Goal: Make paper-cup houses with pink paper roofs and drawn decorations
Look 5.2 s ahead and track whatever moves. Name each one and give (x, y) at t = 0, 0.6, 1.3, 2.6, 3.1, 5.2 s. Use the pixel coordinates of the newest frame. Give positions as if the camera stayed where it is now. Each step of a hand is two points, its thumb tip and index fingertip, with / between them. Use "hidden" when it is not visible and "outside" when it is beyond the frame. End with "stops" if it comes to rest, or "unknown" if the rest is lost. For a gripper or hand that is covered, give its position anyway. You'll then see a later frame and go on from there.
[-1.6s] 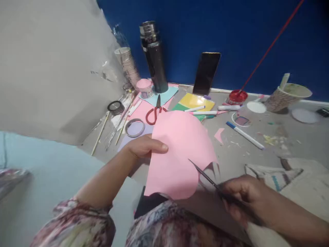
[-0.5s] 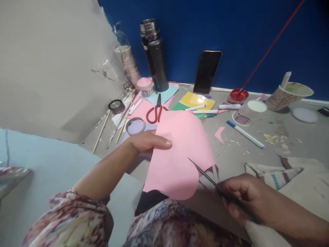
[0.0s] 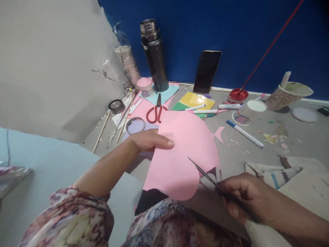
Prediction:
black-handled scissors: (218, 187) (218, 186) (219, 186) (233, 155) (228, 154) (223, 157)
pink paper sheet: (182, 152) (185, 153) (187, 153) hidden (210, 115) (202, 121)
left hand: (171, 147)/(180, 149) (176, 147)/(183, 147) (179, 148)/(184, 148) unknown
right hand: (226, 207)/(229, 219) (220, 206)/(233, 218) (219, 205)/(234, 217) (224, 168)/(229, 175) (217, 160)/(226, 174) (215, 168)/(220, 176)

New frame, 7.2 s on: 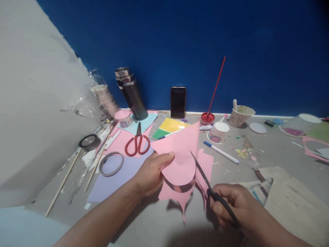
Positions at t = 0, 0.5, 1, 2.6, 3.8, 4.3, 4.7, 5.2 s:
pink paper sheet: hidden (183, 159) (184, 161) (191, 167) (194, 169) stops
right hand: (205, 207)/(218, 216) (206, 206)/(216, 216) (205, 210)/(219, 217) (202, 206)/(220, 214) (204, 206)/(221, 212) (205, 208)/(222, 215) (204, 209)/(221, 217) (204, 213)/(220, 220)

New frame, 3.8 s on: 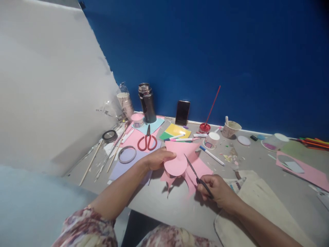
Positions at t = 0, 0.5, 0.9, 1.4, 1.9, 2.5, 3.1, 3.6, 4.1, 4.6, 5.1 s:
black-handled scissors: (198, 179) (198, 180) (198, 180) (198, 180) (197, 182) (197, 184) (197, 185) (197, 186) (197, 187) (197, 187) (197, 183)
pink paper sheet: (189, 161) (189, 162) (189, 162) (190, 162) (192, 164) (193, 166) (193, 166) (194, 167) (194, 167) (193, 167) (194, 163)
left hand: (179, 158)/(176, 159) (180, 159)/(178, 160) (180, 160)/(176, 161) (180, 160)/(176, 164) (178, 163)/(171, 166) (177, 163)/(175, 165) (177, 166)/(174, 169) (177, 169)/(174, 170) (176, 170)/(170, 179) (176, 171)/(172, 172) (181, 160)/(177, 161)
right hand: (193, 187)/(204, 193) (194, 188)/(205, 195) (193, 188)/(204, 196) (192, 189)/(203, 197) (192, 191)/(203, 198) (193, 193)/(204, 200) (193, 195)/(205, 201) (193, 197)/(204, 203) (194, 196)/(204, 202) (194, 197)/(204, 203) (191, 190)/(202, 199)

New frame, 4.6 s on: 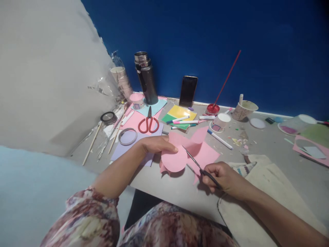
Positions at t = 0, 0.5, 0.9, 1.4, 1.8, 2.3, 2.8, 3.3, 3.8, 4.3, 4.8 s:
pink paper circle: hidden (175, 151) (175, 152) (173, 154) (172, 156) (171, 158) (171, 160) (173, 154) (174, 154) (173, 155) (172, 157)
left hand: (178, 154)/(175, 155) (184, 142)/(180, 143) (183, 144)/(176, 144) (183, 146)/(174, 145) (182, 147)/(174, 147) (181, 150)/(173, 150) (181, 153)/(171, 151) (182, 148)/(178, 147) (182, 148)/(175, 147) (182, 148)/(174, 147) (182, 151)/(171, 148)
right hand: (198, 180)/(208, 186) (195, 173)/(206, 181) (194, 176)/(206, 183) (194, 179)/(206, 185) (194, 180)/(206, 186) (195, 182)/(204, 188) (197, 184)/(209, 188) (198, 177)/(209, 183) (195, 177)/(208, 184) (196, 179)/(208, 185) (196, 181)/(208, 186)

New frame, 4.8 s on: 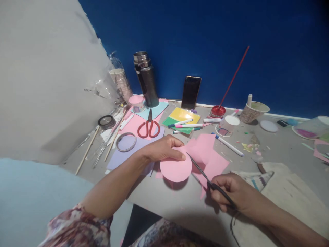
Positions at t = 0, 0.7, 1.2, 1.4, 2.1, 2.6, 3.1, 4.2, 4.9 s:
black-handled scissors: (209, 183) (209, 185) (208, 185) (208, 186) (211, 177) stops
pink paper circle: (176, 167) (175, 172) (174, 172) (175, 173) (181, 154) (182, 150) (182, 151) (182, 154) (182, 156)
left hand: (186, 160)/(174, 157) (186, 164)/(175, 160) (186, 166)/(171, 158) (186, 166)/(171, 158) (189, 153)/(185, 150) (192, 146)/(187, 147) (193, 147)/(188, 148) (192, 149)/(187, 151) (192, 151)/(185, 154)
right hand: (204, 197)/(219, 203) (205, 199)/(221, 206) (206, 200)/(219, 208) (206, 201)/(220, 207) (205, 187)/(219, 196) (210, 182)/(218, 194) (210, 181)/(218, 194) (207, 183)/(216, 195) (207, 183)/(214, 195)

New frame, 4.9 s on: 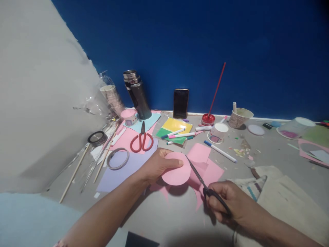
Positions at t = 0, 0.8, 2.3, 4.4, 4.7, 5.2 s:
black-handled scissors: (206, 189) (206, 190) (206, 193) (212, 181) stops
pink paper circle: (176, 169) (176, 173) (174, 177) (188, 174) stops
left hand: (185, 164)/(179, 167) (184, 169)/(178, 172) (183, 173)/(178, 175) (195, 162)/(189, 168) stops
right hand: (203, 198)/(213, 210) (202, 203)/(214, 212) (201, 207)/(216, 215) (213, 193)/(214, 200) (209, 193)/(212, 201) (209, 193)/(213, 200)

